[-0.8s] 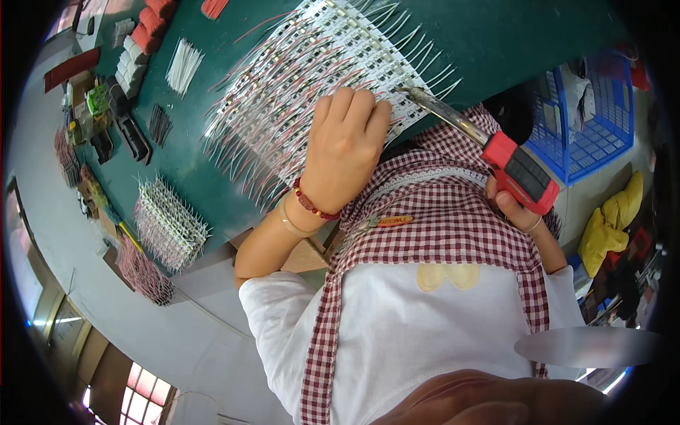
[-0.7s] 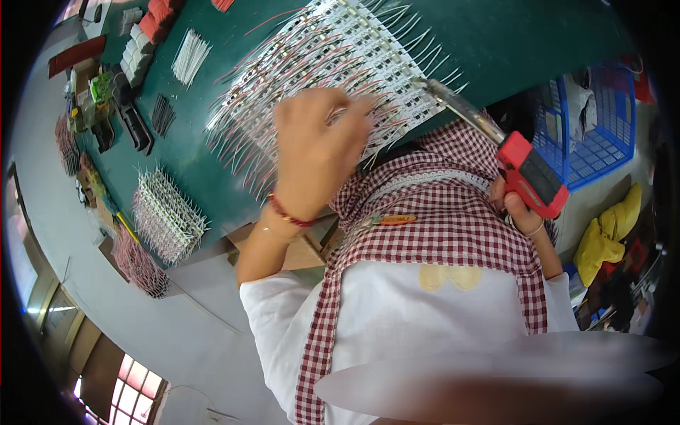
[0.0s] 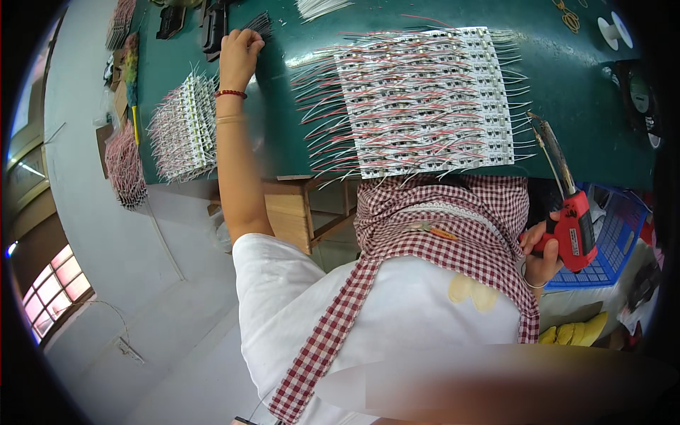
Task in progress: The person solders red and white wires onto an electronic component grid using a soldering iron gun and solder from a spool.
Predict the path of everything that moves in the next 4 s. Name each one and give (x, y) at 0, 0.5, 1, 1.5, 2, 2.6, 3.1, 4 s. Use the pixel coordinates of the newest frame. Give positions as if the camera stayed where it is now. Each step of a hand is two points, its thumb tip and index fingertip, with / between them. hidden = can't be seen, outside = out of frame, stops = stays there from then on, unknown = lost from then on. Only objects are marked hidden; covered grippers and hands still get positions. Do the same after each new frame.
red soldering iron gun: (572, 207) (573, 212) (554, 217) (526, 225) (525, 228) stops
small bunch of short black wires: hidden (235, 46) (333, 70) (477, 143) stops
left hand: (260, 43)/(256, 40) (264, 41)/(261, 40) (453, 146)/(475, 143) (457, 157)/(477, 149) (459, 159)/(478, 149) (460, 162)/(479, 151) (456, 161)/(478, 151) (456, 152)/(479, 147)
right hand: (555, 240)/(554, 209) (554, 244)/(555, 213) (535, 253)/(536, 218) (510, 256)/(506, 251) stops

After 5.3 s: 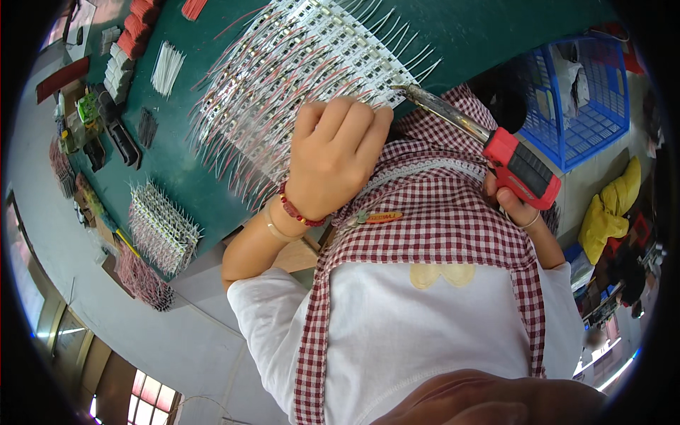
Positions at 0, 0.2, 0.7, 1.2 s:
red soldering iron gun: (501, 149) (500, 154) (492, 159) (496, 158)

